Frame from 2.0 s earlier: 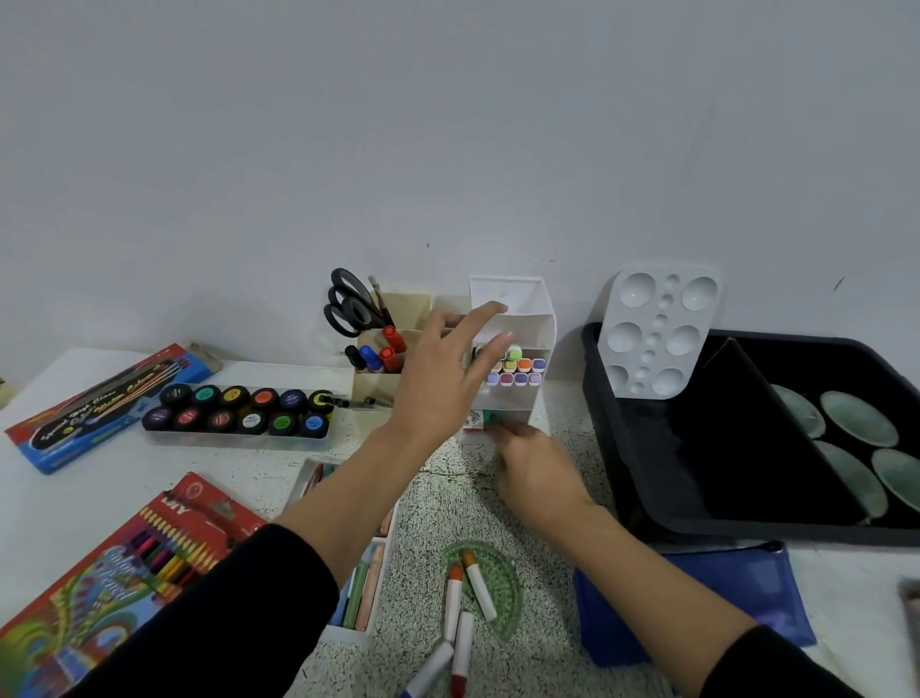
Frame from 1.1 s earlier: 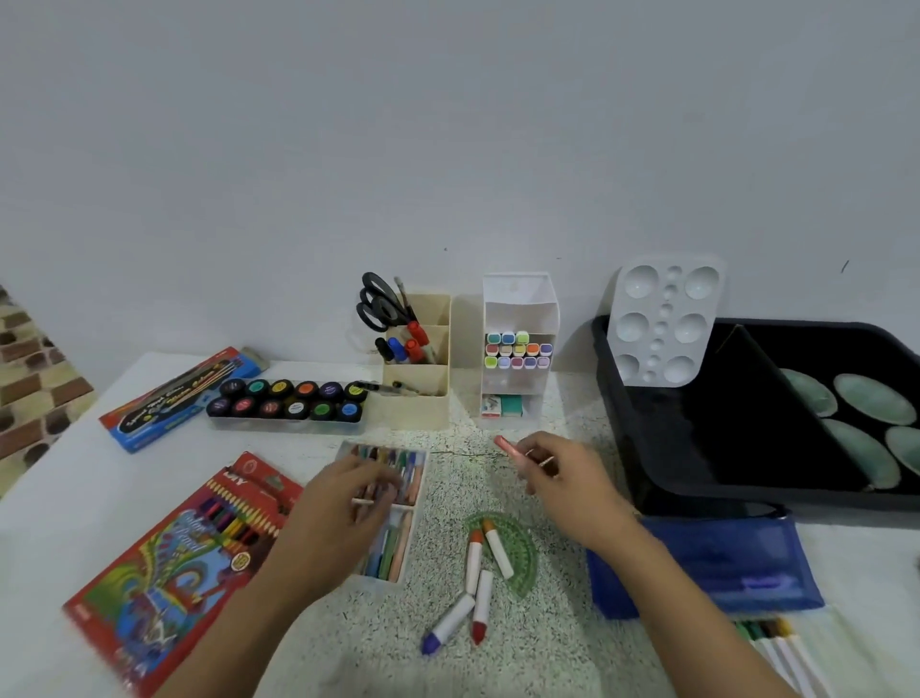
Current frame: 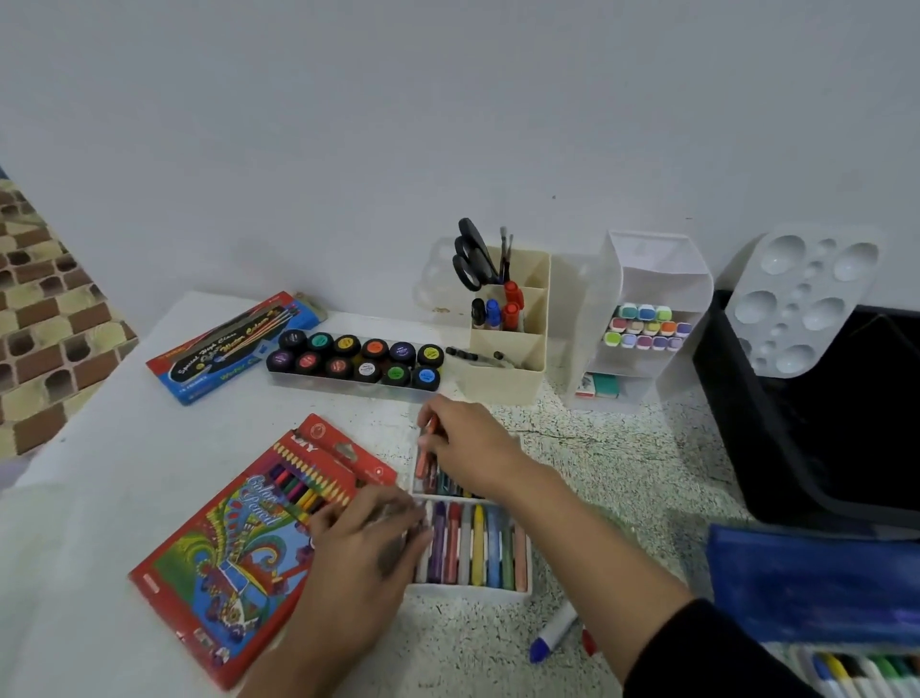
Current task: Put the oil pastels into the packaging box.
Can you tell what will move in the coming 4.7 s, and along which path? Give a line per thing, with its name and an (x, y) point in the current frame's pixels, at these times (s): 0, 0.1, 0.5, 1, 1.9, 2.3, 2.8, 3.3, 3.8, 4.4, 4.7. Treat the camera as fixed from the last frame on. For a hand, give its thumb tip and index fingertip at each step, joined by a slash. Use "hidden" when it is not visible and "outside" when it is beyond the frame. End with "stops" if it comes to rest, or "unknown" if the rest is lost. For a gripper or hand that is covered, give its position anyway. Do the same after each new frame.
orange-tipped white crayon: (580, 561) (580, 561) (580, 561) (580, 561) (609, 543) (843, 627) outside (885, 663) (881, 673) (852, 674) (848, 675)
ochre-tipped white crayon: (604, 548) (604, 548) (604, 548) (627, 546) (672, 542) (912, 612) outside outside (892, 672) (870, 686) (860, 678)
left hand: (429, 531)/(427, 516) (427, 527)/(425, 517) (431, 531)/(425, 516) (429, 533)/(432, 514) (626, 574)/(630, 527) (875, 662)/(914, 643) outside outside outside outside/(893, 661) outside/(902, 667)
right hand: (417, 436)/(420, 424) (406, 453)/(417, 429) (414, 471)/(424, 461) (478, 445)/(464, 432) (706, 569)/(690, 542) outside outside outside outside (907, 697)/outside (905, 695)/(915, 665)

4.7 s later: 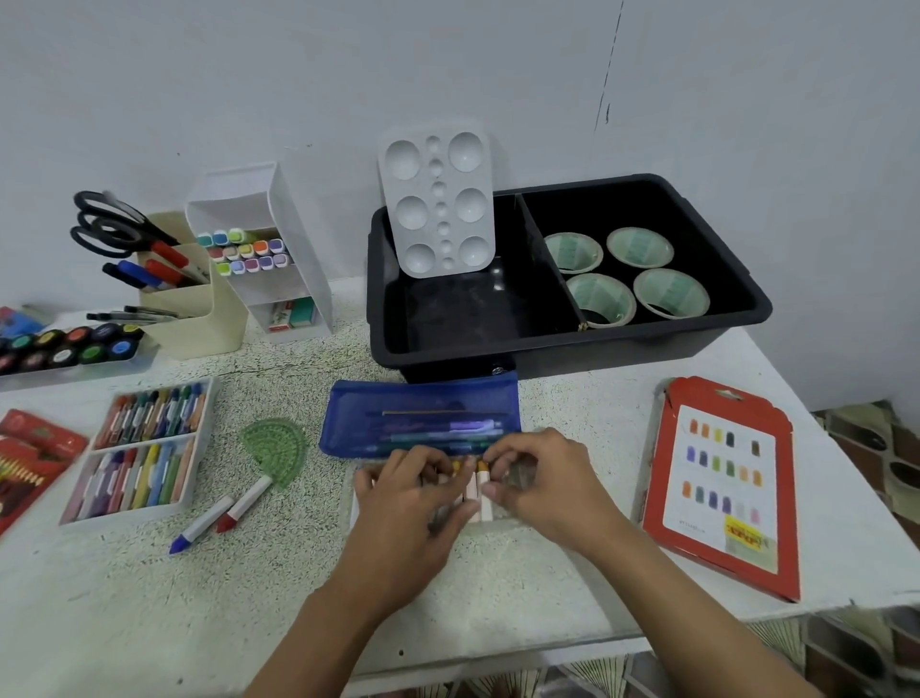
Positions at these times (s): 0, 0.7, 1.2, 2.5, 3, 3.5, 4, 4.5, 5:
violet-tipped white crayon: (201, 524) (201, 524) (201, 524) (344, 478) (493, 486) (498, 493) (490, 497) stops
red-tipped white crayon: (244, 502) (244, 502) (244, 502) (434, 453) (519, 484) (512, 492) (512, 493) (500, 495) (500, 495)
red and white oil pastels box: (722, 482) (722, 482) (722, 482) (722, 482) (722, 482) (722, 482) (722, 482) (715, 480) (672, 487)
left hand: (476, 499)/(477, 469) (466, 502)/(473, 478) (438, 484)/(442, 461) (352, 464)/(350, 475) (517, 474)/(477, 487) (507, 497)/(499, 474) (511, 501)/(503, 478) (504, 496)/(502, 468) (484, 498)/(485, 467)
right hand: (473, 488)/(481, 464) (479, 488)/(480, 463) (463, 473)/(458, 471) (426, 456)/(412, 424) (517, 480)/(507, 463) (512, 489)/(504, 481) (514, 484)/(513, 476) (613, 438)/(644, 400) (589, 462)/(630, 401)

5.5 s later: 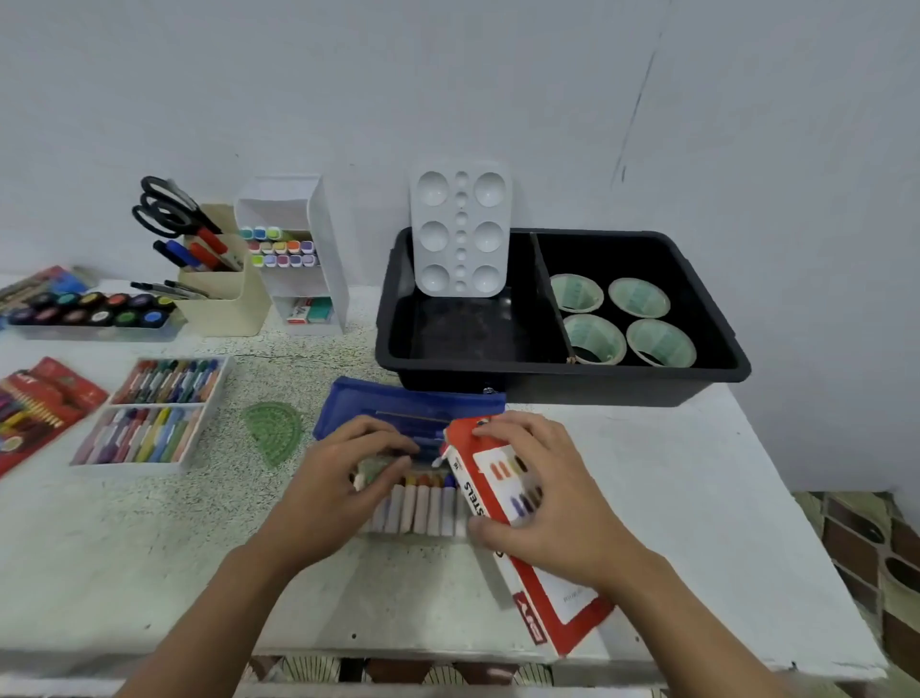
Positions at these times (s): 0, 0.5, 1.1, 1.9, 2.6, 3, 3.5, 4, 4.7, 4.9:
white tray of oil pastels: (152, 410) (152, 410) (152, 410) (152, 410) (146, 419) (153, 421) (159, 406) (176, 407) (163, 408) (159, 404)
red and white oil pastels box: (529, 530) (238, 427) (210, 445) (284, 478) (276, 495) (302, 483) (278, 448) (234, 462) (212, 461) (204, 459)
left hand: (406, 465)/(418, 453) (193, 389)/(214, 357) (135, 389)/(133, 358) (213, 407)/(187, 340) (101, 407)/(204, 404) (80, 459)/(202, 427) (118, 453)/(207, 359) (141, 451)/(214, 355) (122, 438)/(178, 340) (114, 420)/(150, 348)
right hand: (462, 522)/(475, 429) (186, 406)/(195, 345) (205, 382)/(215, 337) (306, 409)/(266, 409) (279, 424)/(238, 412) (280, 426)/(243, 431) (243, 415)/(205, 419) (204, 404)/(170, 403) (165, 412)/(208, 366) (127, 462)/(209, 373)

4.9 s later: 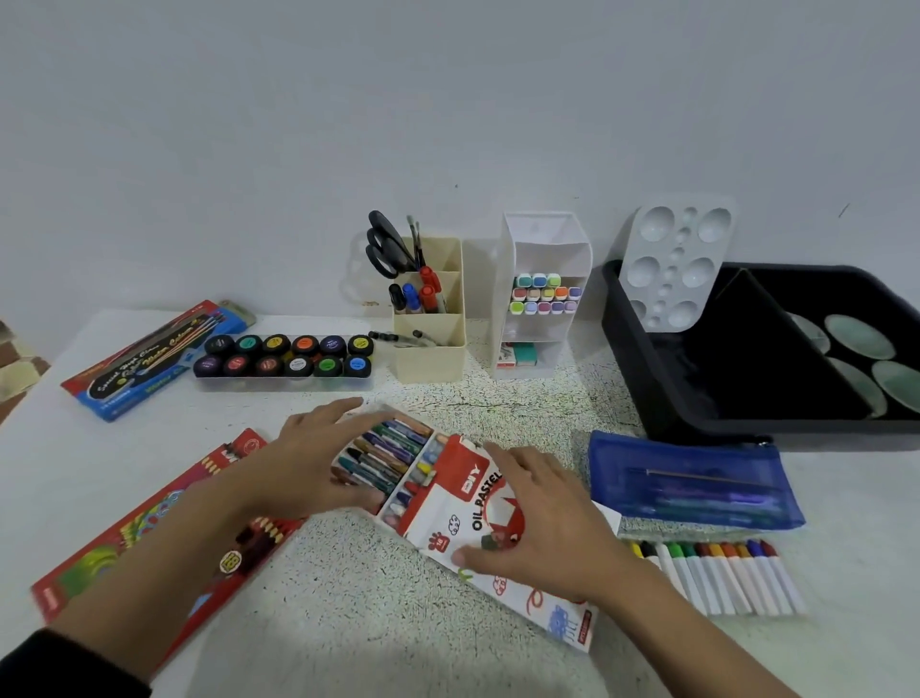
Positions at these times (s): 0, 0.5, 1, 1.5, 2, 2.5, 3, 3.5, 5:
red and white oil pastels box: (506, 538) (502, 538) (491, 529) (480, 530) (447, 493) (438, 448) (445, 462) (443, 461) (440, 456)
left hand: (385, 493)/(395, 405) (377, 430)/(391, 407) (406, 432)/(425, 423) (429, 466)/(426, 450) (413, 388)/(408, 386) (394, 394)/(393, 377) (409, 423)/(401, 411) (394, 395)/(395, 371) (390, 407)/(360, 370)
right hand: (455, 553)/(484, 436) (437, 583)/(458, 443) (418, 570)/(441, 436) (406, 568)/(438, 422) (437, 423)/(445, 370) (461, 408)/(480, 377) (488, 409)/(482, 408) (486, 387)/(482, 381) (483, 403)/(507, 393)

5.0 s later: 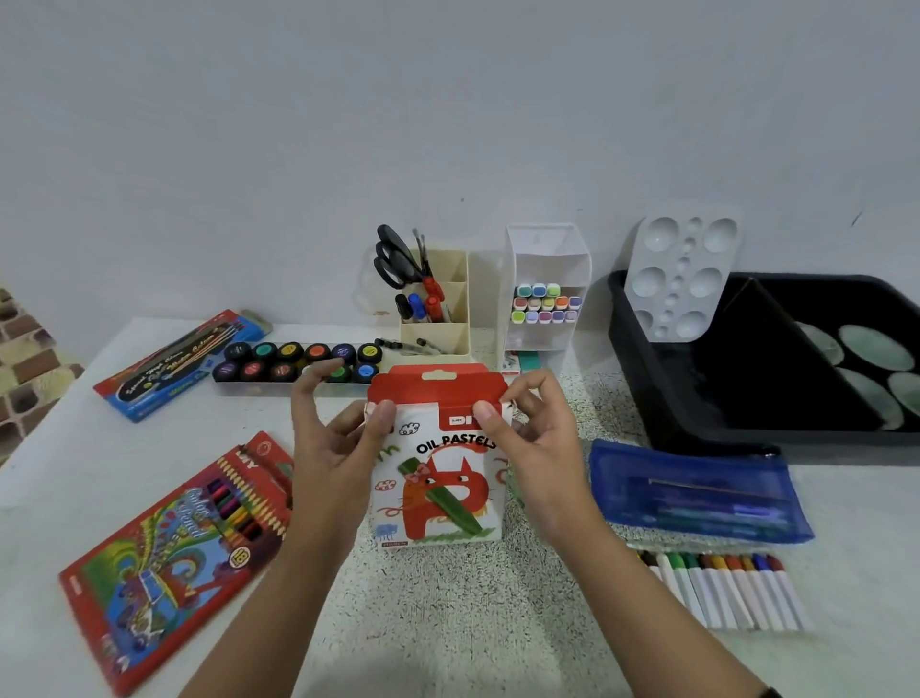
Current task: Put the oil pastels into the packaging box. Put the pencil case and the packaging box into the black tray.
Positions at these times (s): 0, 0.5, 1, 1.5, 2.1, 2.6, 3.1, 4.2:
red and white oil pastels box: (437, 458) (454, 475) (647, 431) (711, 436) (672, 471) (561, 515) (455, 533) (436, 530)
left hand: (388, 409)/(363, 374) (416, 393)/(425, 391) (591, 328)/(585, 333) (646, 351)/(644, 352) (611, 375)/(601, 377) (515, 413)/(512, 419) (414, 439)/(414, 430) (208, 393)/(172, 346)
right hand: (479, 407)/(504, 398) (498, 397)/(502, 393) (681, 369)/(689, 333) (727, 377)/(739, 352) (695, 393)/(693, 385) (590, 429)/(588, 419) (545, 477)/(531, 455) (352, 409)/(345, 370)

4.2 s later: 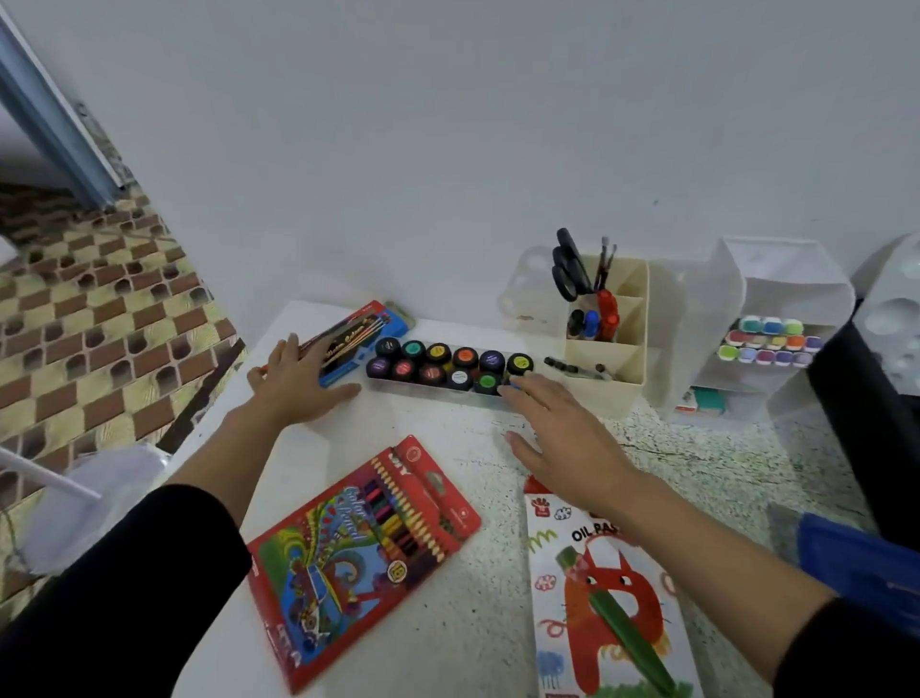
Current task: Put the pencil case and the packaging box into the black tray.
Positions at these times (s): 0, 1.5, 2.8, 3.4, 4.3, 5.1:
clear tray of white crayons: hidden outside (843, 667) (761, 639) (763, 657) (711, 581)
blue and red water colour box: (333, 350) (702, 634) (607, 629) (586, 599) (596, 625) (593, 586)
left hand: (357, 386)/(327, 335) outside/(751, 567) outside/(661, 562) (622, 681)/(643, 531) outside/(696, 591) (675, 647)/(674, 536)
right hand: (508, 429)/(500, 385) outside/(873, 648) outside/(758, 582) (737, 684)/(697, 541) outside/(705, 588) (723, 574)/(703, 523)

